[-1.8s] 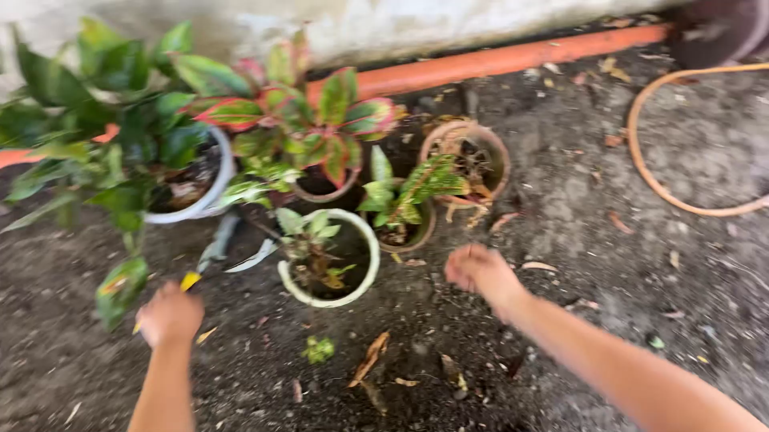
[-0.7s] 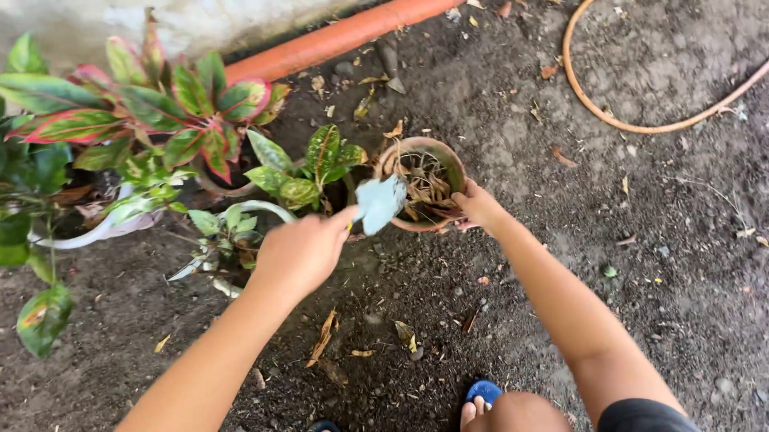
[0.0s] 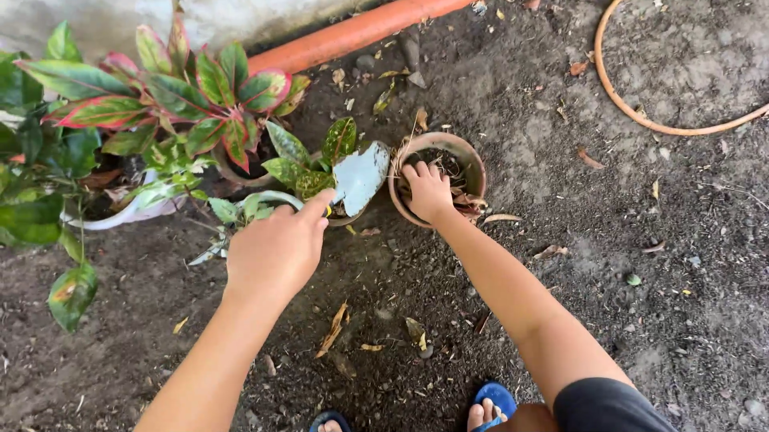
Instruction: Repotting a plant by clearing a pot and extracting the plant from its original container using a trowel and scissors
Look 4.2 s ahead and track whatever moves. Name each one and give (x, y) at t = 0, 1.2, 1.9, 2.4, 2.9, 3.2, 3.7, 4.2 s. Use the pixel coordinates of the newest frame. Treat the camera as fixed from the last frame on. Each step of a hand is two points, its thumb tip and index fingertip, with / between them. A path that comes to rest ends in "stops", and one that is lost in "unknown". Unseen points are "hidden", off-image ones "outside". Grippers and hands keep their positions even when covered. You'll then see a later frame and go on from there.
light blue trowel with yellow and black handle: (348, 188) (377, 199) (386, 217) (382, 220) (379, 217) (380, 217) (378, 213) (372, 205)
bunch of dried brown leaves: (447, 190) (490, 189) (497, 185) (519, 205) (511, 242) (522, 250) stops
left hand: (321, 223)/(327, 192) (356, 215)/(367, 202) (360, 245)/(368, 221) (358, 246)/(367, 223) (353, 244)/(362, 222) (355, 243)/(362, 221) (354, 241)/(362, 218) (348, 234)/(354, 210)
right hand: (411, 198)/(409, 166) (497, 173)/(496, 158) (506, 145)/(489, 152) (525, 186)/(524, 165) (526, 206)/(548, 192) (445, 212)/(462, 189) (468, 170)/(472, 176) (460, 206)/(462, 175)

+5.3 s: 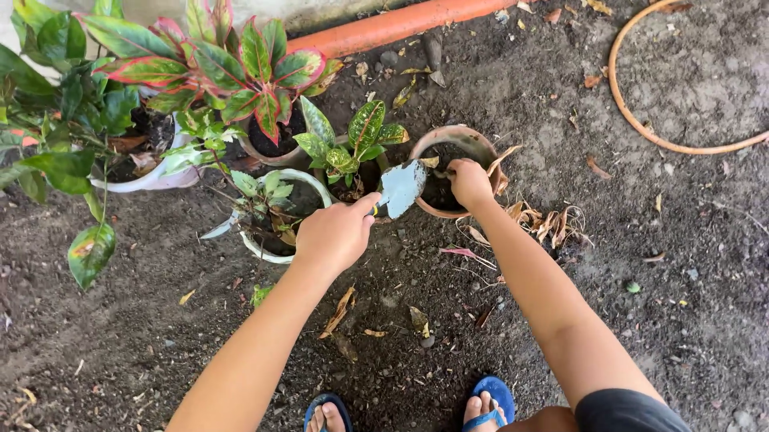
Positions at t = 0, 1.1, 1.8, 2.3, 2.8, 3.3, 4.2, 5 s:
light blue trowel with yellow and black handle: (394, 193) (394, 191) (413, 180) (411, 190) (394, 193) (413, 209) (432, 177) (445, 174)
mossy terracotta pot: (454, 172) (454, 172) (454, 172) (454, 172) (448, 185) (465, 163) (461, 157) (473, 156)
left hand: (368, 220)/(376, 197) (369, 218)/(375, 195) (390, 194)/(400, 180) (392, 196)/(402, 193) (370, 214)/(378, 196) (373, 244)/(383, 214) (400, 202)/(414, 181) (417, 193)/(431, 172)
right hand: (454, 177)/(450, 172) (444, 180)/(443, 179) (522, 164)/(546, 156) (523, 178)/(544, 162) (477, 190)/(488, 163) (485, 178)/(488, 144) (483, 180)/(476, 135) (488, 189)/(483, 142)

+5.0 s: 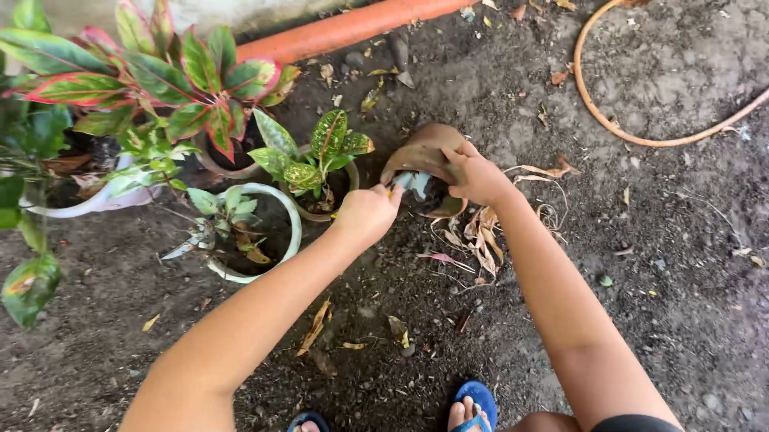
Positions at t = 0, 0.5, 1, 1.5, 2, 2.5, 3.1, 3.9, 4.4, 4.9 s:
light blue trowel with yellow and black handle: (407, 184) (401, 178) (390, 221) (406, 191) (398, 196) (407, 228) (418, 273) (362, 307) stops
mossy terracotta pot: (429, 169) (423, 172) (423, 168) (430, 176) (431, 173) (439, 173) (446, 209) (434, 171) (431, 164) (431, 164)
clump of soil and roots: (427, 197) (426, 199) (418, 193) (428, 216) (426, 256) (431, 293) (431, 293) (431, 293) (434, 297) (446, 275)
left hand: (380, 206)/(393, 182) (384, 197)/(395, 173) (370, 234)/(364, 232) (390, 218)/(396, 202) (375, 226)/(382, 211) (379, 240)/(392, 236) (385, 281)/(400, 269) (338, 343)/(341, 313) (339, 334)/(340, 303) (334, 338)/(334, 308)
right hand: (453, 195)/(445, 148) (451, 194)/(442, 147) (453, 185)/(446, 141) (457, 195)/(451, 149) (456, 191)/(449, 146) (470, 198)/(485, 169) (483, 202)/(490, 178) (454, 202)/(454, 207) (434, 332)/(404, 279) (468, 255)/(465, 234)

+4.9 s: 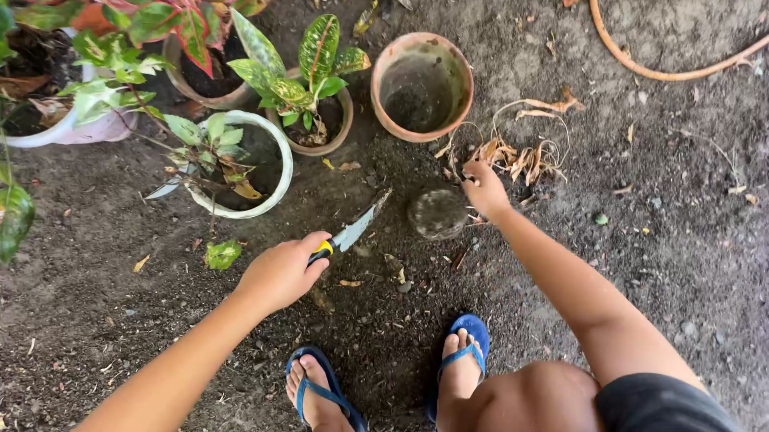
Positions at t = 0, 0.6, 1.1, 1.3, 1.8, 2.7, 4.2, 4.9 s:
light blue trowel with yellow and black handle: (350, 233) (379, 227) (374, 217) (373, 213) (366, 210) (348, 210) (340, 212) (339, 214)
clump of soil and roots: (437, 212) (433, 194) (436, 183) (434, 182) (428, 179) (409, 197) (405, 197) (429, 180)
left hand: (325, 264)/(325, 236) (353, 257)/(354, 231) (349, 250)/(349, 227) (347, 245)/(347, 222) (342, 244)/(340, 220) (325, 243)/(323, 221) (318, 247)/(315, 225) (316, 250)/(313, 228)
right hand: (461, 191)/(459, 171) (435, 224)/(423, 180) (419, 208)/(438, 167) (417, 205)/(439, 173) (428, 199)/(430, 169) (421, 209)/(396, 185) (423, 198)/(385, 199) (426, 174)/(426, 166)

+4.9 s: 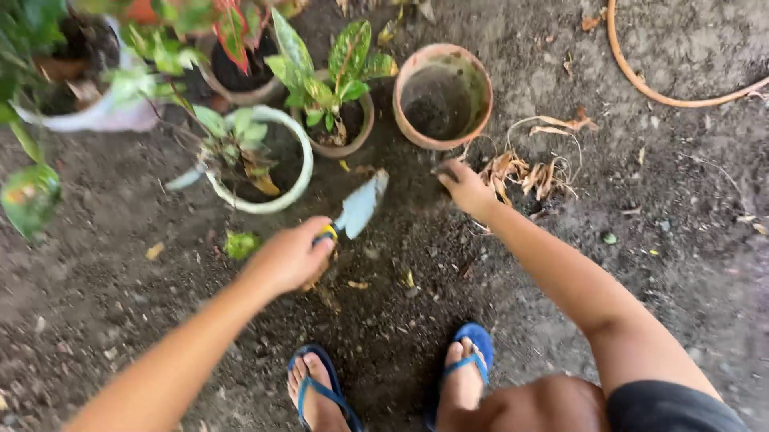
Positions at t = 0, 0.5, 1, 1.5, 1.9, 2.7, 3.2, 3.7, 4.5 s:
clump of soil and roots: (442, 182) (442, 188) (434, 205) (415, 193) (417, 195) (432, 184) (439, 197) (453, 166) (554, 194)
right hand: (440, 176)/(440, 169) (452, 178)/(443, 175) (428, 225)/(395, 189) (404, 187)/(407, 171) (412, 180)/(419, 164) (439, 193)/(444, 150) (469, 217)/(478, 206) (464, 150)/(475, 160) (571, 207)/(567, 196)

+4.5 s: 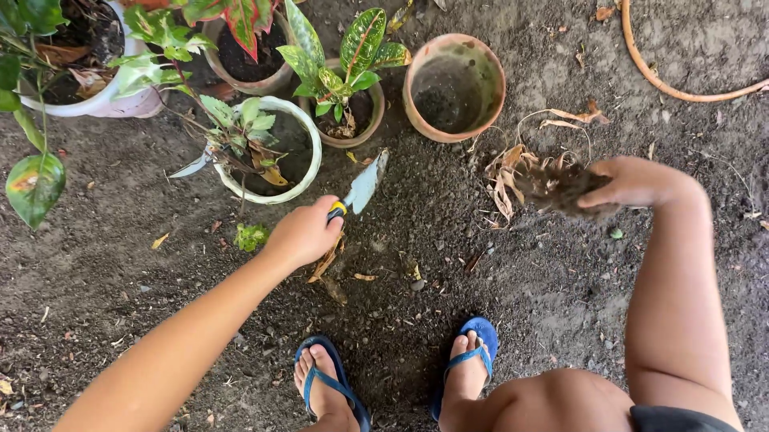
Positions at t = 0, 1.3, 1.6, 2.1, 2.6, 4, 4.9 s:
light blue trowel with yellow and black handle: (358, 192) (284, 282) (236, 278) (282, 249) (288, 253) (141, 234) (90, 226)
clump of soil and roots: (565, 188) hidden hidden (547, 221) stops
small plant with pale green leaves: (243, 136) (243, 136) (243, 136) (243, 136) (243, 136) (192, 127) (123, 94)
left hand: (340, 224)/(336, 206) (257, 301)/(263, 293) (203, 316)/(210, 290) (261, 284)/(259, 260) (261, 282)/(265, 261) (122, 268)/(123, 257) (68, 268)/(65, 253)
right hand: (578, 205)/(574, 194) (500, 174)/(509, 157) (412, 214)/(413, 197) (343, 202)/(349, 190) (269, 169)/(247, 146) (215, 162)/(223, 139) (156, 135)/(176, 130)

